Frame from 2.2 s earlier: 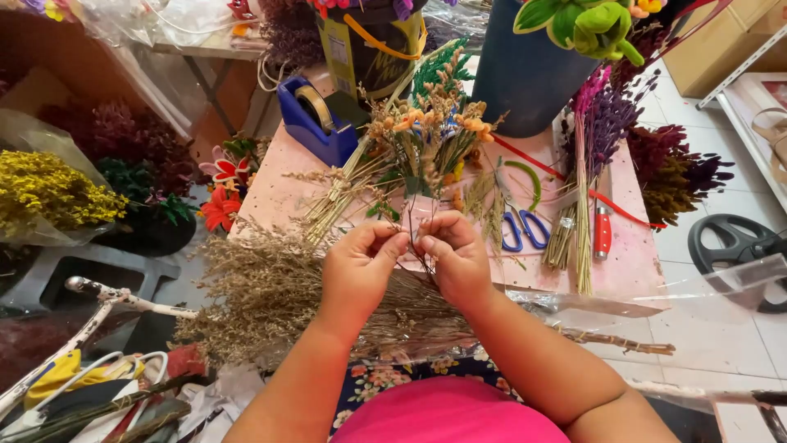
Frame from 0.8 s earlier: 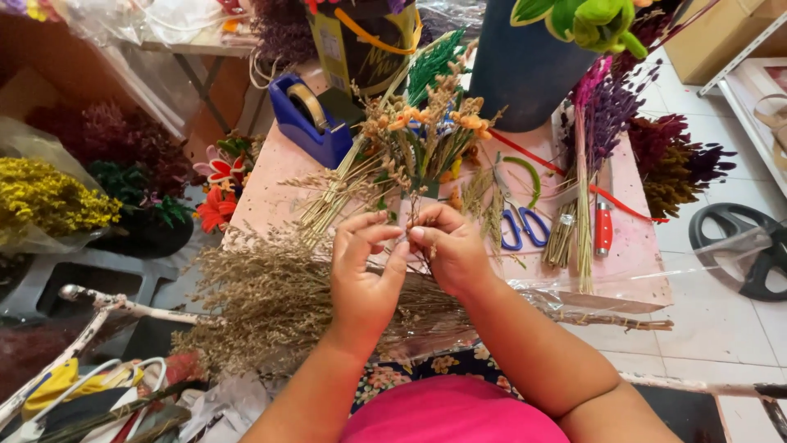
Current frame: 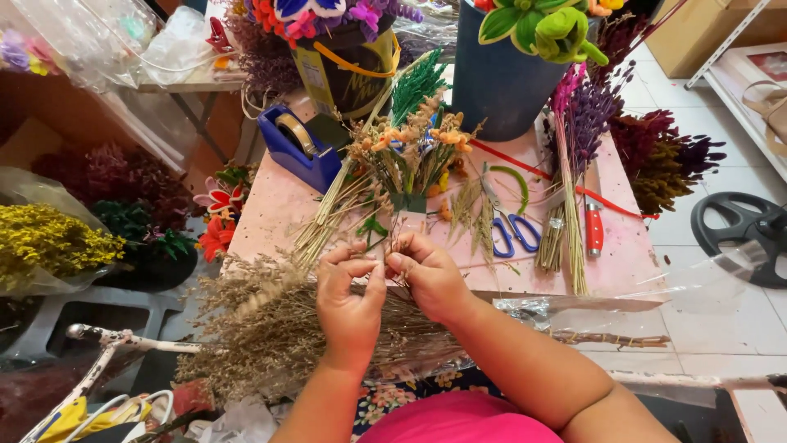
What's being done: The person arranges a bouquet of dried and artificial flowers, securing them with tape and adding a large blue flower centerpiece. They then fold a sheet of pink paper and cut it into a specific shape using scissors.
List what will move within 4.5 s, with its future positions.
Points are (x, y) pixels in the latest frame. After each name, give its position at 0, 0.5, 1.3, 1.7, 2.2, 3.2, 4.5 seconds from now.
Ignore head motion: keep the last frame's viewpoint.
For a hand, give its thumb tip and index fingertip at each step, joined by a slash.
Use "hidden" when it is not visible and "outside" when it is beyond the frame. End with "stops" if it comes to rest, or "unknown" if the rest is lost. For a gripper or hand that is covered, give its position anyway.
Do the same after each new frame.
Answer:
small dried beige sprig: (289, 285) (299, 170) (364, 164) (362, 144) (365, 145) (372, 143) (371, 150)
left hand: (380, 266)/(376, 265) (382, 271)/(379, 263) (380, 212)/(378, 210) (387, 188)/(383, 185) (391, 190)/(386, 188) (390, 187)/(386, 187) (393, 194)/(389, 192)
right hand: (392, 256)/(389, 251) (353, 313)/(352, 312) (416, 273)/(409, 263) (417, 240)/(425, 224) (415, 241)/(428, 227) (415, 244)/(425, 231) (414, 246)/(425, 234)

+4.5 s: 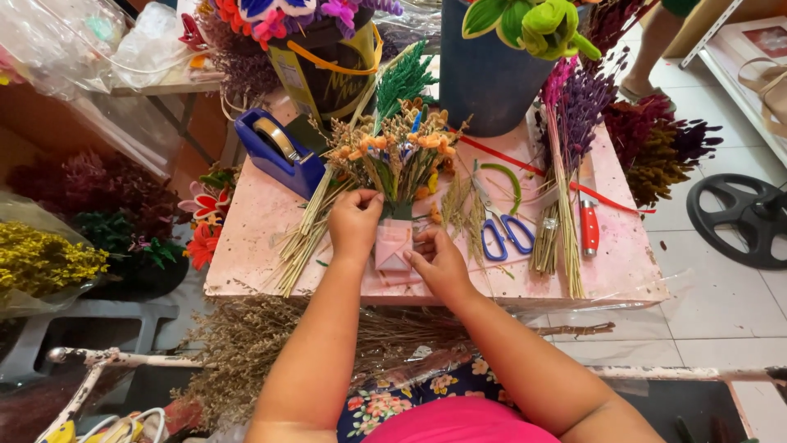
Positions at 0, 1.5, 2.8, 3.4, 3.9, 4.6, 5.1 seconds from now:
left hand: (382, 200)/(378, 197) (383, 201)/(380, 197) (385, 200)/(381, 196) (384, 202)/(381, 198) (385, 200)/(382, 196) (388, 334)/(393, 328) (391, 343)/(386, 316)

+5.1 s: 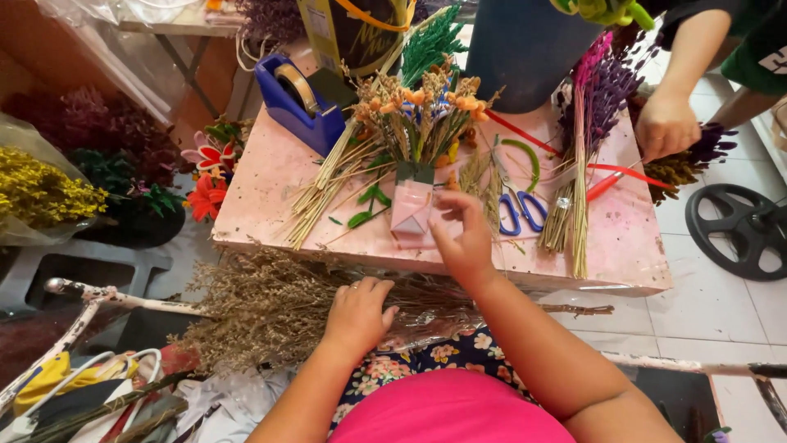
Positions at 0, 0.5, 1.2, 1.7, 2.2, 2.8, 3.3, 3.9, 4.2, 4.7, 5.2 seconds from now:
bouquet with blue flower in pink box: (418, 133) (428, 132) (443, 152) (450, 152) (452, 155) (455, 159) (447, 151) (452, 145) (459, 143) (430, 145) (417, 145)
left hand: (394, 310)/(391, 283) (396, 277)/(395, 261) (406, 203)/(391, 183) (412, 191)/(397, 175) (408, 189)/(402, 176) (418, 193)/(405, 178) (417, 195)/(399, 188) (412, 200)/(399, 193) (414, 211)/(399, 186) (395, 245)/(388, 222) (388, 308)/(388, 285)
right hand: (430, 219)/(443, 197) (423, 200)/(445, 174) (424, 205)/(438, 189) (450, 196)/(456, 196) (446, 222)/(449, 231) (441, 228)/(446, 233) (452, 227)/(447, 227) (436, 211)/(438, 202) (433, 205)/(439, 191) (430, 215)/(442, 192) (427, 214)/(431, 185)

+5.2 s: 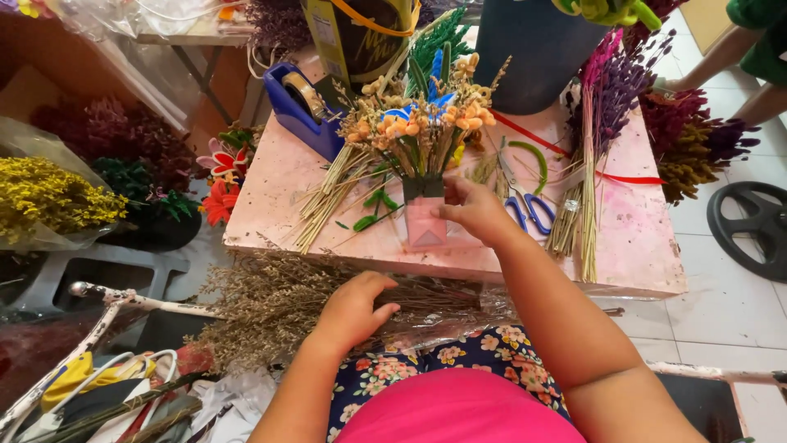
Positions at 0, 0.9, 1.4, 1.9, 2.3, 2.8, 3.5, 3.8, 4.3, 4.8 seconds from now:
branching dried beige flower stem: hidden hidden (333, 295) (309, 265) (312, 259) (316, 261) (318, 262) (314, 272) (314, 287) (315, 287)
left hand: (394, 306)/(394, 284) (373, 314)/(370, 306) (404, 301)/(404, 281) (309, 264)/(304, 258) (340, 263)/(324, 240) (359, 261)/(352, 259) (398, 269)/(369, 253) (401, 281)/(387, 282) (382, 295)/(385, 281) (382, 298)/(380, 286)
right hand: (433, 214)/(437, 185) (453, 207)/(460, 191) (407, 298)/(410, 297) (412, 291)/(406, 282) (417, 286)/(412, 275) (413, 289)/(410, 268) (401, 289)/(401, 273) (385, 282)/(385, 251) (378, 290)/(381, 283) (385, 263)/(385, 228)

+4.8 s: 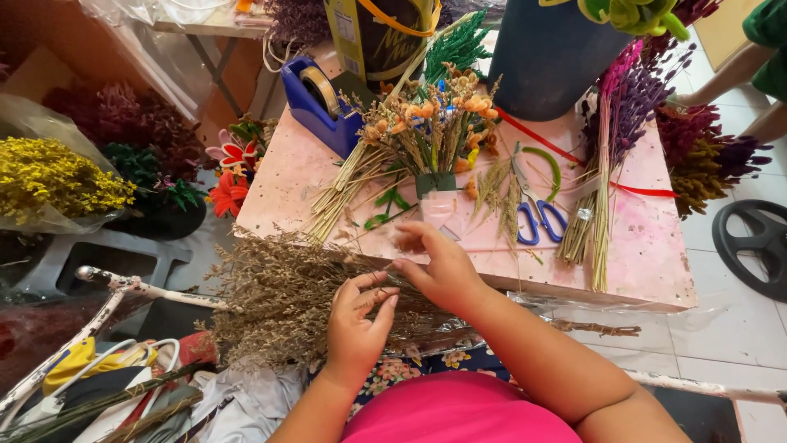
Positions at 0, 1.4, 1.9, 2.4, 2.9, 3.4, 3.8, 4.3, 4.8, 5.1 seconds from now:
bouquet with blue flower in pink box: (432, 141) (432, 141) (432, 141) (432, 141) (432, 141) (432, 141) (432, 141) (431, 142) (441, 141) (443, 161)
small dried beige sprig: hidden (376, 256) (429, 216) (435, 241) (420, 254) (497, 190) (498, 175) (488, 183) (556, 216) (603, 192)
left hand: (392, 298)/(391, 286) (404, 296)/(384, 268) (411, 295)/(413, 287) (402, 295)/(405, 297) (404, 299)/(408, 284) (347, 292)/(343, 275) (413, 223)/(408, 204) (441, 214)/(419, 203) (425, 226)/(411, 197) (431, 225)/(424, 212)
right hand: (397, 263)/(398, 228) (407, 288)/(400, 275) (404, 286)/(410, 284) (417, 289)/(417, 283) (387, 301)/(396, 297) (468, 226)/(476, 220) (479, 204)/(487, 200) (448, 213)/(454, 209) (502, 258)/(508, 254) (534, 222)/(546, 212)

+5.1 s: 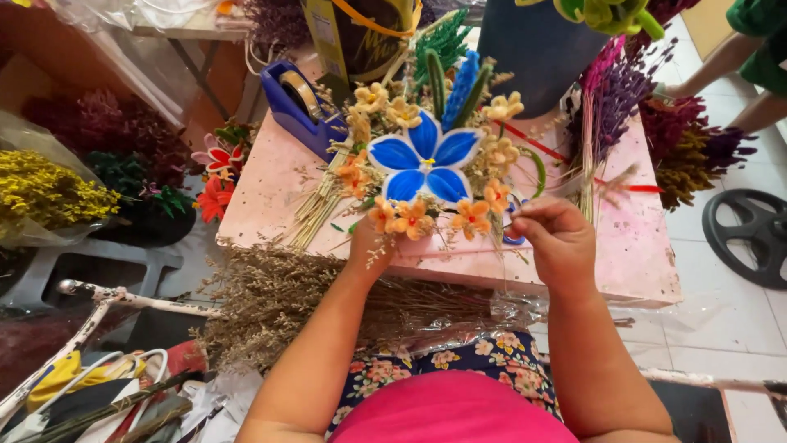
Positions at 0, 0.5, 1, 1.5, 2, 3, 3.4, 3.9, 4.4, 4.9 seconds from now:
bouquet with blue flower in pink box: (425, 162) (409, 160) (406, 158) (404, 160) (403, 159) (408, 161) (415, 163) (420, 168) (424, 169) (425, 170)
small dried beige sprig: (584, 191) (531, 199) (502, 191) (503, 192) (504, 185) (502, 190) hidden hidden hidden hidden
left hand: (415, 228)/(409, 215) (405, 233)/(389, 220) (403, 241)/(384, 228) (407, 238)/(388, 224) (411, 237)/(390, 224) (403, 242)/(384, 226) (409, 234)/(392, 215) (407, 237)/(394, 224) (407, 235)/(396, 230) (405, 236)/(395, 230)
right hand: (517, 223)/(528, 212) (479, 209)/(490, 204) (461, 206)/(467, 202) (462, 204)/(469, 201) (462, 207)/(469, 200) (446, 211)/(452, 204) (448, 209)/(455, 202) (454, 211)/(462, 200) (453, 222)/(467, 213) (487, 227)/(499, 215)

